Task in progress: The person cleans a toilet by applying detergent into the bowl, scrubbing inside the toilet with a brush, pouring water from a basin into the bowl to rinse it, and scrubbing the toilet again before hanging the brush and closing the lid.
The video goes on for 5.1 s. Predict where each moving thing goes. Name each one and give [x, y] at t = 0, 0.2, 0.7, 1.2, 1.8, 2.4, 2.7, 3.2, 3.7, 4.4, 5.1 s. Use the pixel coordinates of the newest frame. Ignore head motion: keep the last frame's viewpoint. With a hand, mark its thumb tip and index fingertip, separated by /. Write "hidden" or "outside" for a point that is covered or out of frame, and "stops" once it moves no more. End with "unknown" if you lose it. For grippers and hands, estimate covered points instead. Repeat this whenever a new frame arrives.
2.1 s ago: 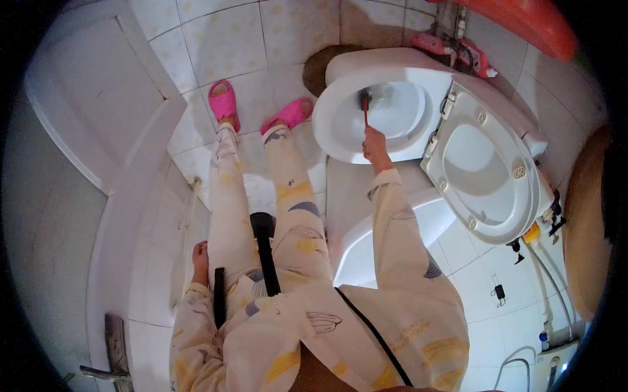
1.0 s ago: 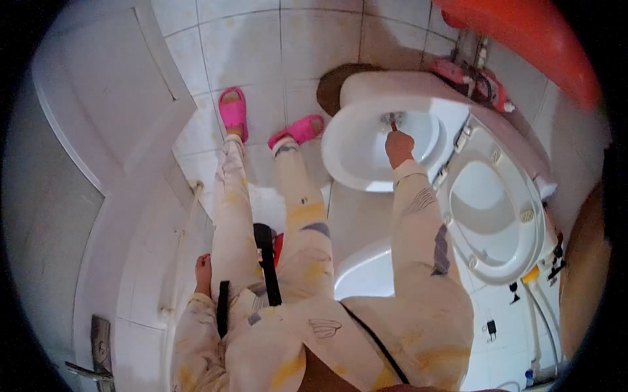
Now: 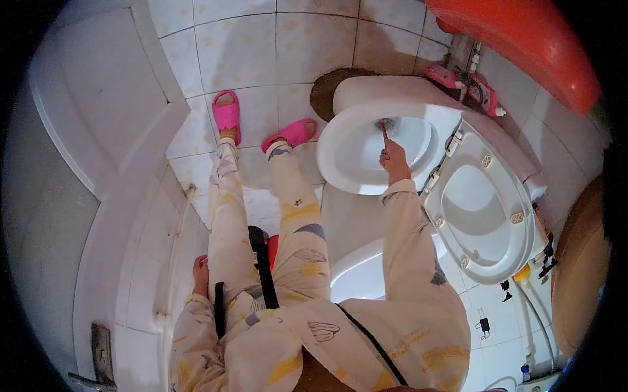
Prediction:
red-handled toilet brush: [385, 135] [377, 130] [379, 125] [380, 131] [379, 130] [383, 129] [384, 128] [386, 128] [384, 128] [384, 126] [367, 183]
left hand: [206, 258]/[205, 255] [205, 259]/[205, 257] [203, 260]/[202, 258] [203, 258]/[203, 255] [205, 261]/[205, 258] [203, 259]/[203, 256] [205, 259]/[204, 256] [205, 258]/[205, 256] [202, 262]/[202, 260] [201, 259]/[201, 256] [171, 225]/[166, 220]
right hand: [380, 138]/[381, 143] [371, 134]/[373, 140] [379, 127]/[378, 131] [377, 139]/[376, 142] [378, 134]/[377, 139] [380, 132]/[382, 137] [381, 135]/[382, 141] [382, 131]/[381, 136] [385, 138]/[384, 139] [381, 130]/[381, 133] [359, 205]/[359, 198]

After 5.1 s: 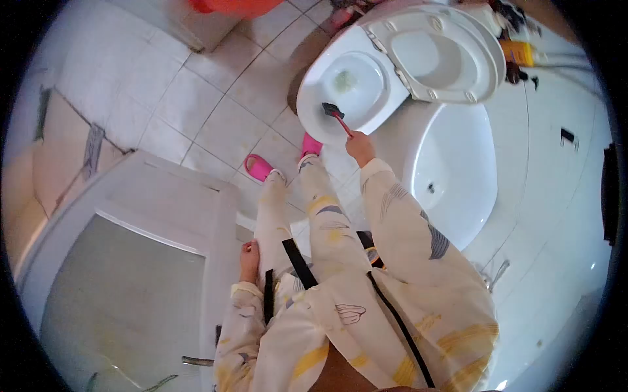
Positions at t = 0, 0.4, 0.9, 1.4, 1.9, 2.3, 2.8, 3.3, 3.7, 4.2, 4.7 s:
red-handled toilet brush: [341, 122] [355, 124] [345, 109] [348, 81] [347, 80] [346, 83] [345, 85] [355, 87] [345, 88] [345, 85] [347, 80]
left hand: [254, 241]/[252, 244] [255, 234]/[243, 235] [277, 242]/[252, 238] [293, 236]/[269, 235] [293, 235]/[269, 234] [291, 236]/[266, 234] [292, 234]/[264, 232] [287, 236]/[261, 233] [286, 236]/[261, 234] [285, 237]/[263, 235] [293, 237]/[267, 237]
right hand: [350, 137]/[349, 134] [360, 144]/[360, 139] [348, 126]/[348, 128] [348, 88]/[349, 90] [344, 94]/[345, 95] [343, 100]/[345, 103] [344, 101]/[346, 102] [364, 103]/[365, 103] [357, 111]/[358, 109] [349, 101]/[351, 98] [354, 88]/[356, 89]

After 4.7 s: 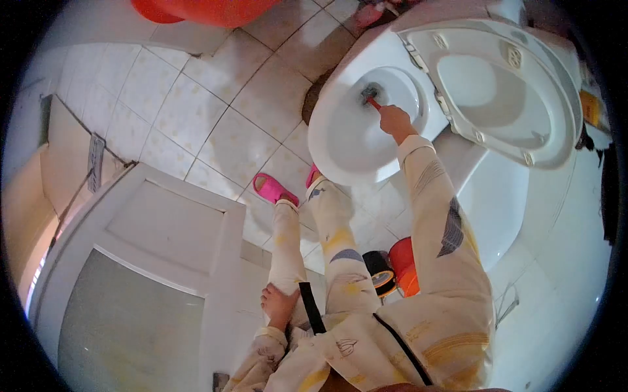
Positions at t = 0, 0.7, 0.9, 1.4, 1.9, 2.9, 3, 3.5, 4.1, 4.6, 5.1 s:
red-handled toilet brush: [375, 104] [374, 103] [375, 102] [374, 97] [371, 113] [367, 111] [359, 110] [363, 109] [362, 101] [365, 103] [363, 108]
left hand: [296, 290]/[269, 287] [313, 288]/[285, 286] [313, 287]/[286, 286] [316, 287]/[288, 285] [317, 285]/[290, 284] [315, 285]/[289, 283] [316, 285]/[289, 282] [314, 285]/[285, 282] [311, 284]/[282, 282] stops
right hand: [383, 116]/[384, 116] [392, 119]/[393, 119] [389, 111]/[391, 109] [398, 98]/[400, 97] [386, 125]/[381, 126] [374, 113]/[376, 120] [365, 115]/[367, 124] [365, 116]/[368, 121] [360, 100]/[359, 103] [364, 126]/[364, 124] [366, 116]/[368, 124]

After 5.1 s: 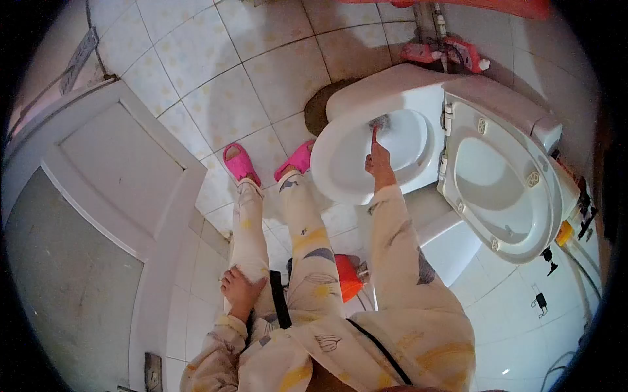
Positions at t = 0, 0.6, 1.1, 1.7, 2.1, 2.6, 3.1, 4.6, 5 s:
red-handled toilet brush: [375, 134] [380, 131] [376, 138] [380, 135] [382, 132] [389, 134] [384, 135] [353, 179] [398, 200]
left hand: [262, 281]/[234, 269] [263, 281]/[235, 270] [261, 283]/[235, 272] [259, 282]/[231, 269] [258, 282]/[230, 269] [256, 282]/[231, 270] [259, 284]/[233, 271] [229, 287]/[204, 266] [245, 277]/[216, 251]
right hand: [374, 142]/[373, 150] [372, 145]/[370, 146] [375, 159]/[376, 158] [380, 146]/[380, 149] [382, 145]/[384, 146] [396, 147]/[397, 145] [391, 148]/[392, 146] [349, 198]/[345, 195] [388, 219]/[387, 215]

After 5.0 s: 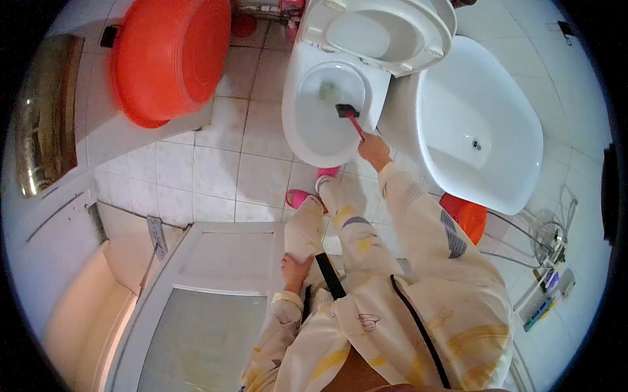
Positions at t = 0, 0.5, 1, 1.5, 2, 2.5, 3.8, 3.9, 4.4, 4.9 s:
red-handled toilet brush: [355, 123] [334, 111] [325, 96] [324, 96] [324, 95] [324, 97] [324, 93] [322, 97] [335, 140] [355, 138]
left hand: [312, 257]/[288, 254] [286, 243]/[263, 238] [274, 241]/[253, 233] [271, 246]/[250, 237] [268, 240]/[249, 231] [269, 240]/[249, 230] [268, 235]/[249, 226] [266, 237]/[247, 228] [246, 218]/[230, 203] [276, 120]/[274, 104]
right hand: [363, 141]/[365, 139] [340, 130]/[341, 128] [329, 109]/[329, 110] [329, 107]/[329, 109] [329, 111]/[330, 110] [326, 112]/[329, 111] [325, 102]/[326, 104] [327, 106]/[327, 108] [343, 161]/[348, 161] [363, 163]/[359, 160]

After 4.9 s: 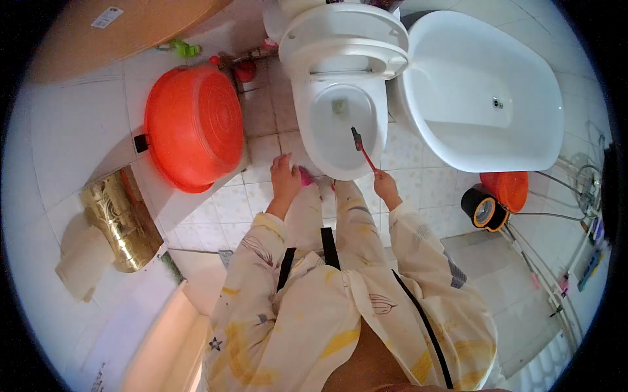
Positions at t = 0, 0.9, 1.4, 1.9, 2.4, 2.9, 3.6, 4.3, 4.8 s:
red-handled toilet brush: [365, 154] [354, 145] [355, 150] [356, 160] [339, 150] stops
small orange plastic basin: hidden hidden hidden hidden hidden [74, 230] [63, 213] [62, 224] [85, 298]
white toilet lid and seat: [345, 47] [365, 52] [364, 42] [344, 54] stops
left hand: [296, 166]/[290, 154] [362, 46]/[353, 24] [359, 37]/[362, 16] [265, 240]/[263, 228] [258, 306]/[252, 303] [209, 299]/[209, 298] [171, 294]/[175, 294] [118, 261]/[120, 261] [117, 248]/[118, 246]
right hand: [377, 173]/[375, 171] [359, 170]/[360, 167] [363, 173]/[364, 169] [365, 177]/[366, 171] [365, 191]/[366, 185] [193, 258]/[188, 250] [72, 198]/[79, 190] [80, 214]/[82, 212] [116, 299]/[116, 293]

